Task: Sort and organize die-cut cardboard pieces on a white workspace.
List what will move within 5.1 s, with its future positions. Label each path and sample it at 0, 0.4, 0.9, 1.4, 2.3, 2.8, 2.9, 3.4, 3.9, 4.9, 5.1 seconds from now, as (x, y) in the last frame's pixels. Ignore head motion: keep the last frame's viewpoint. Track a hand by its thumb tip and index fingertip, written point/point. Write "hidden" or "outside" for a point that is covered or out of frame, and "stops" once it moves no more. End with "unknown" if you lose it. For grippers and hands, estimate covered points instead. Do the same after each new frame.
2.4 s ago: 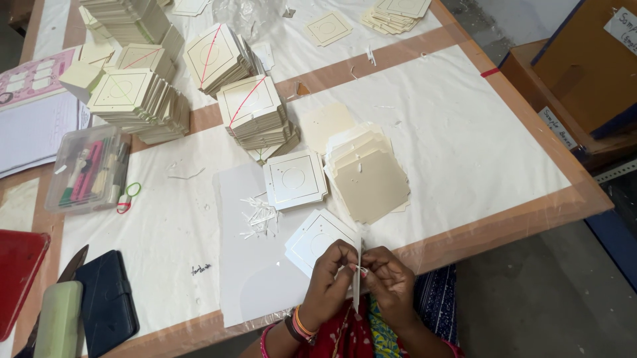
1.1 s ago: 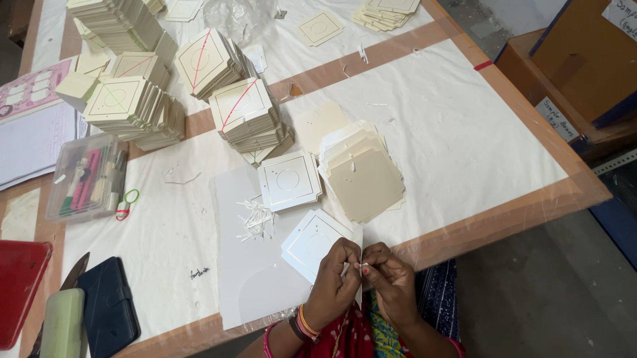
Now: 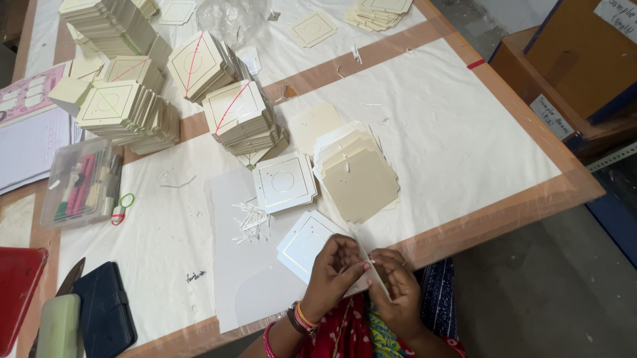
cream die-cut card with white loop: (369, 266) (374, 262) (372, 192) (369, 182) (382, 186) stops
short white ribbon strip: hidden hidden hidden hidden hidden hidden (261, 216) (271, 241) (290, 250) (293, 265) (291, 253)
left hand: (366, 266)/(358, 249) (366, 274)/(351, 228) (301, 245)/(292, 226) (287, 237)/(281, 223) (277, 231)/(266, 221) (261, 221)/(261, 219) (256, 221)/(258, 220) (271, 239)/(273, 241) (283, 248)/(283, 248) (285, 264)/(285, 263) (283, 257)/(283, 255)
right hand: (370, 285)/(373, 258) (385, 273)/(377, 255) (372, 184)/(374, 163) (360, 174)/(360, 148) (312, 285)/(328, 224) (309, 288)/(327, 227) (308, 288)/(326, 227) (302, 249)/(297, 239) (300, 245)/(299, 253) (301, 259)/(298, 268) (289, 270)/(291, 250)

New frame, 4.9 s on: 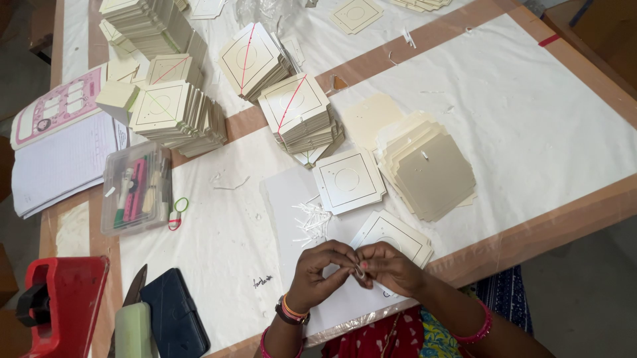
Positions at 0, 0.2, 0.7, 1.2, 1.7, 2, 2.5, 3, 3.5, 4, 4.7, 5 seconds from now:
short white ribbon strip: (358, 270) (356, 257) (356, 255) (357, 254) (356, 254) (357, 257) (356, 252) (358, 255) (361, 255) (358, 258) (359, 260) (403, 253)
left hand: (351, 269)/(352, 269) (348, 261)/(348, 259) (352, 260)/(350, 256) (352, 260)/(354, 248) (351, 258)/(354, 249) (347, 256)/(352, 250) (355, 260)/(354, 246) (357, 258)/(354, 248) (353, 256)/(355, 252) (354, 258)/(357, 252) (356, 259)/(355, 256) (366, 261)/(352, 239)
right hand: (366, 262)/(362, 272) (357, 276)/(356, 254) (361, 263)/(356, 255) (365, 262)/(360, 257) (363, 262)/(358, 255) (361, 266)/(354, 252) (368, 258)/(359, 251) (369, 258)/(360, 253) (363, 262)/(359, 250) (365, 259)/(363, 255) (366, 262)/(364, 259) (405, 256)/(403, 256)

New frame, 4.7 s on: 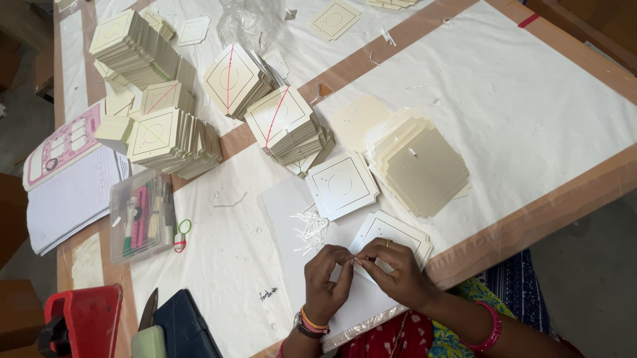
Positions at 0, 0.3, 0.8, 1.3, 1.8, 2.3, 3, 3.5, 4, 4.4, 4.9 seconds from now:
cream die-cut card with gold border: (389, 241) (389, 241) (389, 241) (383, 252) (344, 267) (327, 264) (361, 266) (356, 267) (355, 273) (363, 271) (368, 270)
short white ribbon strip: (354, 260) (399, 248) (398, 259) hidden hidden hidden hidden (385, 241) (383, 249) (387, 249) (389, 254)
left hand: (351, 259)/(349, 257) (362, 260)/(345, 240) (376, 270)/(347, 239) (362, 263)/(357, 241) (359, 254)/(366, 234) (356, 270)/(360, 233) (373, 273)/(386, 230) (374, 251)/(380, 243) (370, 258)/(368, 257) (373, 255)/(371, 256) (376, 256)/(375, 259)
right hand: (361, 262)/(359, 259) (401, 251)/(399, 251) (403, 259)/(400, 258) (403, 264)/(401, 263) (395, 240)/(392, 236) (377, 236)/(375, 232) (397, 235)/(395, 229) (386, 245)/(384, 243) (384, 252)/(382, 250) (388, 254)/(385, 246) (388, 258)/(388, 252)

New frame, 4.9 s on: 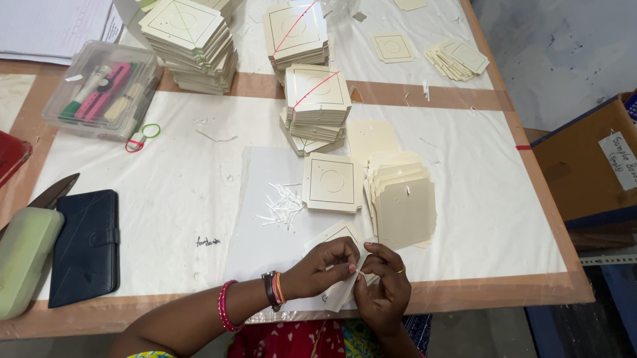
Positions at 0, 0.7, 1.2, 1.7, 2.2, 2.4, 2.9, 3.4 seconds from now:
cream die-cut card with gold border: (352, 275) (362, 271) (358, 271) (357, 271) (360, 267) (364, 265) (419, 223) (414, 223)
short white ribbon strip: (358, 271) (362, 261) (363, 271) (363, 273) (364, 269) (371, 266) (425, 200) (419, 202)
left hand: (354, 268)/(350, 270) (353, 267)/(356, 256) (356, 271)/(355, 267) (357, 273)/(354, 273) (356, 266)/(340, 251) (355, 265)/(336, 247) (355, 255)/(341, 254) (353, 261)/(346, 254)
right hand: (359, 275)/(364, 270) (359, 295)/(372, 254) (356, 289)/(364, 261) (357, 285)/(362, 264) (362, 279)/(360, 261) (381, 274)/(375, 261) (429, 206)/(439, 195) (452, 201)/(464, 192)

